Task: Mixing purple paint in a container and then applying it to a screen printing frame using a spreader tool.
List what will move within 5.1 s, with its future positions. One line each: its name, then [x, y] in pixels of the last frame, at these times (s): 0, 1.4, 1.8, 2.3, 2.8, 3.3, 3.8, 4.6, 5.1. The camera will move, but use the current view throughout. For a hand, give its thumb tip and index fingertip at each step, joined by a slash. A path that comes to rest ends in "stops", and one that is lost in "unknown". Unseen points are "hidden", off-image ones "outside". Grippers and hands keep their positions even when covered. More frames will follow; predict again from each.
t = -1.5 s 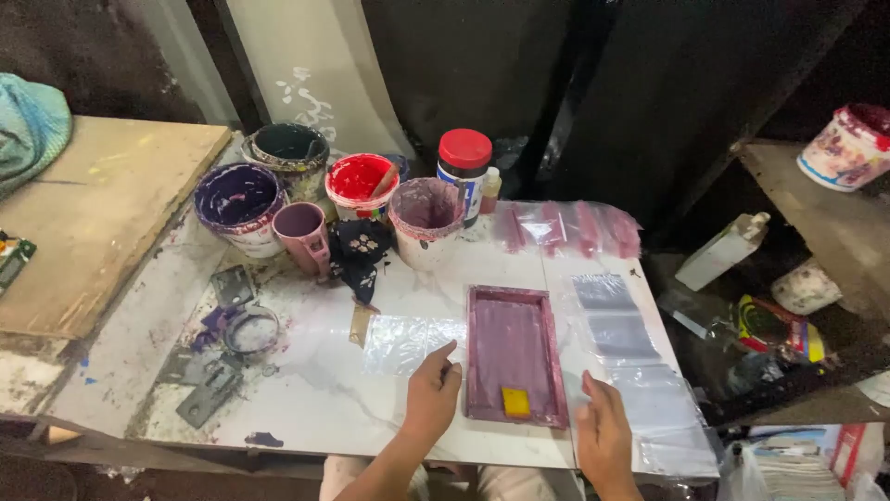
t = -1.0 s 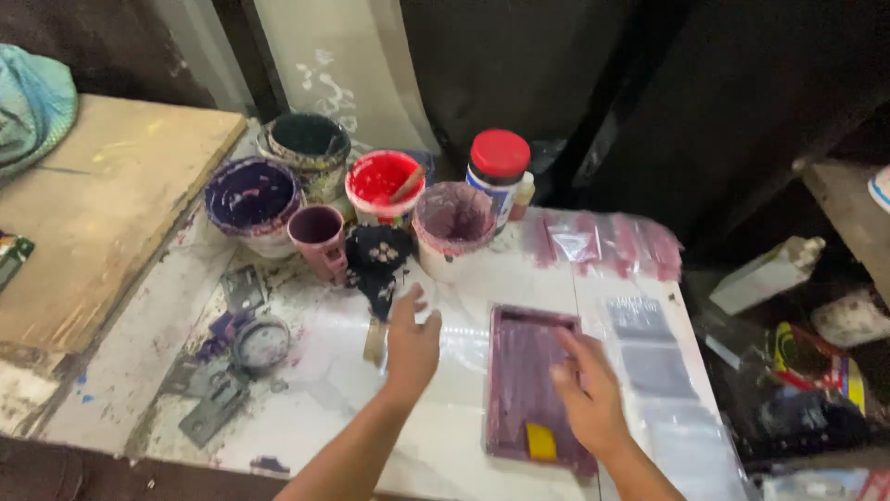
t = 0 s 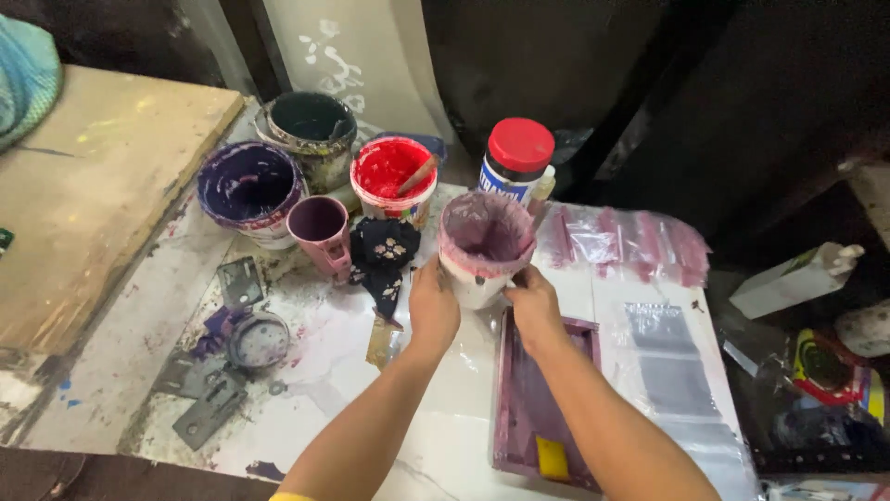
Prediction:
white tub of mauve paint: [485, 249] [507, 453] [496, 453] [489, 446] [484, 419] [489, 431] [483, 438] stops
paint-coated stirring stick: [526, 234] outside outside outside [524, 489] [544, 474] outside outside outside
left hand: [441, 279]/[439, 258] [411, 437]/[486, 418] [400, 426]/[466, 400] [398, 424]/[458, 397] [386, 402]/[455, 379] [409, 397]/[459, 383] [403, 402]/[453, 386] stops
right hand: [504, 290]/[511, 255] [558, 471]/[546, 444] outside outside outside outside/[546, 496] outside stops

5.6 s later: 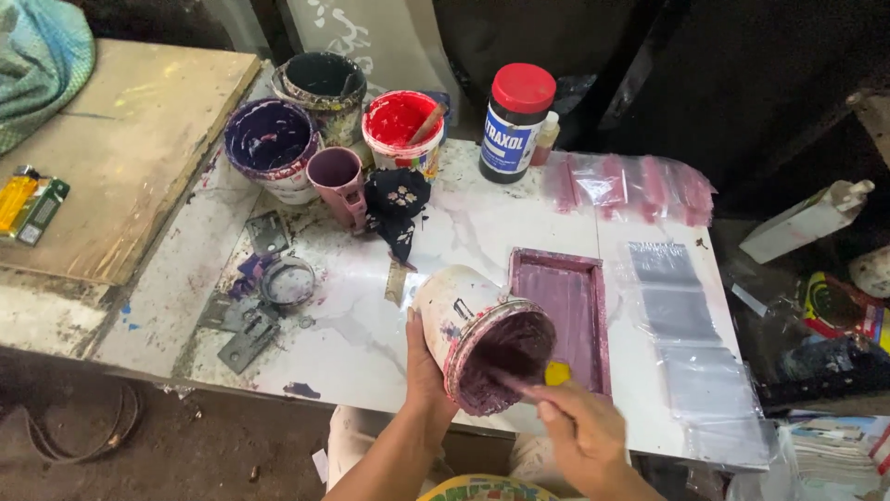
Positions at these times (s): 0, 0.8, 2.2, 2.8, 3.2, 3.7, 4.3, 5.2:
paint-coated stirring stick: [520, 385] [515, 390] [537, 372] [536, 380] [539, 376] [532, 388] stops
right hand: [542, 405]/[534, 389] [540, 416]/[531, 399] [561, 408]/[556, 391] [545, 409]/[542, 394] [551, 405]/[549, 390] [552, 414]/[542, 401] [555, 421]/[543, 403] [541, 417]/[539, 406]

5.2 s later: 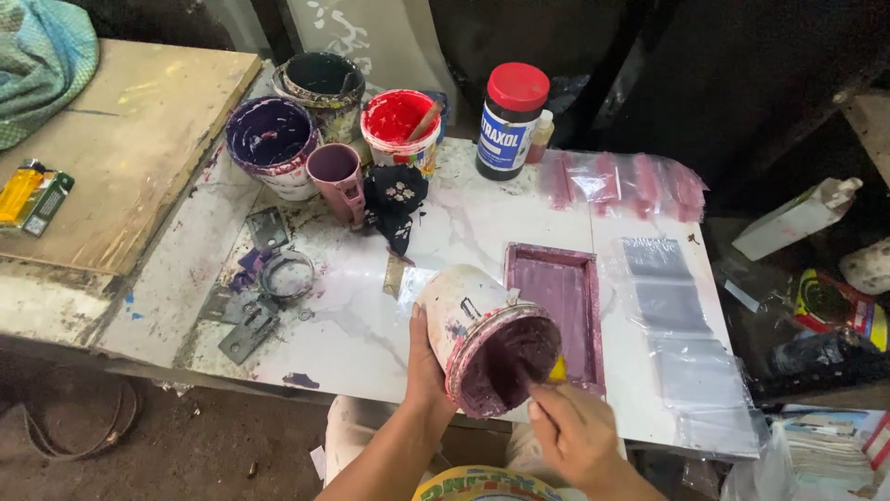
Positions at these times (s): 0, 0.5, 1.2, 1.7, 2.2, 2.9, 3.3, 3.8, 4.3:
paint-coated stirring stick: [527, 380] [508, 396] [508, 405] [527, 376] [519, 389] [535, 361] [531, 364] [540, 362] [534, 376]
right hand: [536, 405]/[534, 394] [528, 417]/[518, 405] [539, 430]/[528, 415] [539, 407]/[534, 392] [538, 403]/[528, 395] [551, 405]/[547, 387] [550, 402]/[545, 381] [553, 406]/[549, 386] [552, 408]/[548, 392]

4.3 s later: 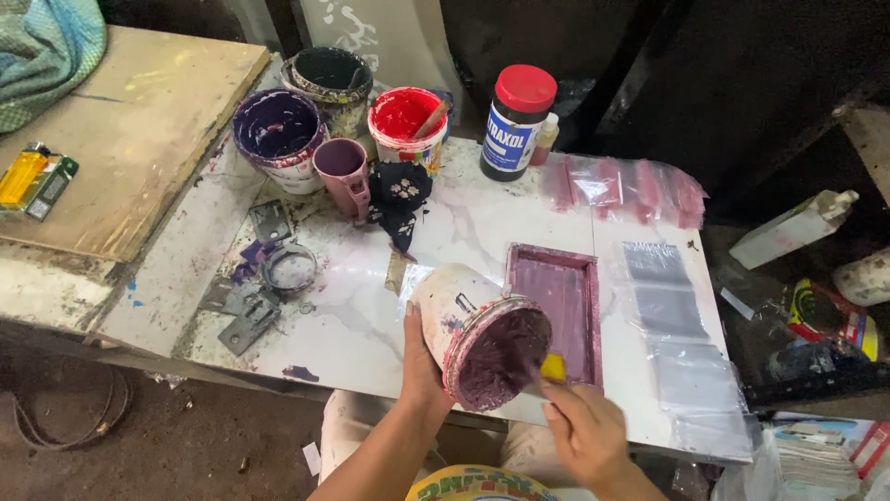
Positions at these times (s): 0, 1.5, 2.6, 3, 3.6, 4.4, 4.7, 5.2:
paint-coated stirring stick: [534, 374] [550, 368] [559, 364] [559, 365] [516, 373] [540, 360] [515, 378] [542, 366]
right hand: [552, 406]/[548, 390] [594, 392]/[580, 380] [614, 394]/[601, 380] [612, 396]/[601, 383] [546, 394]/[540, 381] [552, 398]/[550, 383] [545, 404]/[536, 388] [564, 406]/[557, 388]

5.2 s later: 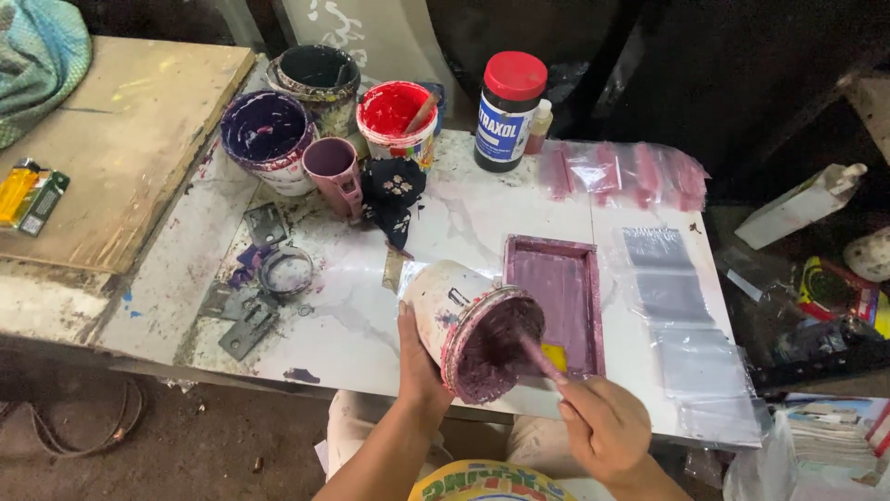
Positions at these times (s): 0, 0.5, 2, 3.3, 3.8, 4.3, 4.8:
white tub of mauve paint: [474, 331] [479, 332] [485, 341] [511, 320] [549, 326] [559, 307] [590, 343]
paint-coated stirring stick: [542, 362] [529, 387] [488, 369] [526, 357] [566, 372] [611, 363] [622, 392]
left hand: [404, 304]/[450, 292] [407, 304]/[451, 289] [415, 307]/[467, 298] [442, 281]/[490, 277] [480, 279]/[535, 280] [488, 277]/[548, 272] [530, 290]/[576, 300]
right hand: [565, 402]/[558, 383] [563, 417]/[554, 397] [498, 398]/[495, 380] [541, 391]/[536, 370] [582, 400]/[575, 381] [625, 387]/[615, 360] [628, 431]/[620, 401]

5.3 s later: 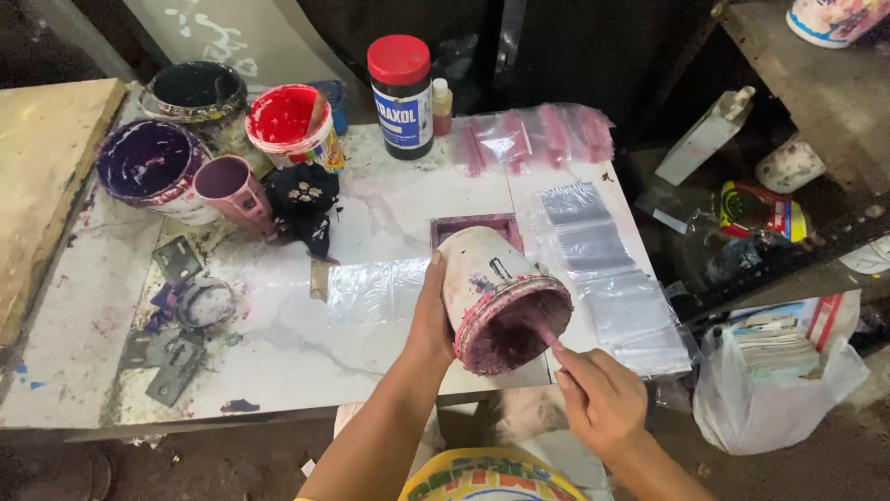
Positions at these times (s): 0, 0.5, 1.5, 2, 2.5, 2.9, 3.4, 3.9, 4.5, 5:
white tub of mauve paint: [505, 299] [491, 295] [483, 278] [488, 282] [483, 285] [486, 285] [480, 286] [481, 289] [479, 294] [476, 300]
paint-coated stirring stick: [549, 338] [544, 338] [518, 326] [521, 340] [524, 341] [530, 334] [533, 325] [514, 352] [505, 336] [519, 338]
left hand: [436, 253]/[471, 253] [417, 257]/[465, 253] [408, 245]/[463, 243] [408, 248]/[461, 241] [404, 253]/[458, 245] [408, 256]/[459, 250] [403, 256]/[456, 246] [402, 261]/[444, 252] [400, 265]/[439, 256] [399, 267]/[451, 259]
right hand: [564, 369]/[554, 349] [558, 367]/[551, 348] [532, 342]/[524, 329] [544, 359]/[531, 341] [547, 364]/[533, 347] [554, 356]/[540, 336] [560, 349]/[548, 333] [551, 380]/[539, 365] [529, 361]/[510, 337] [533, 349]/[525, 337]

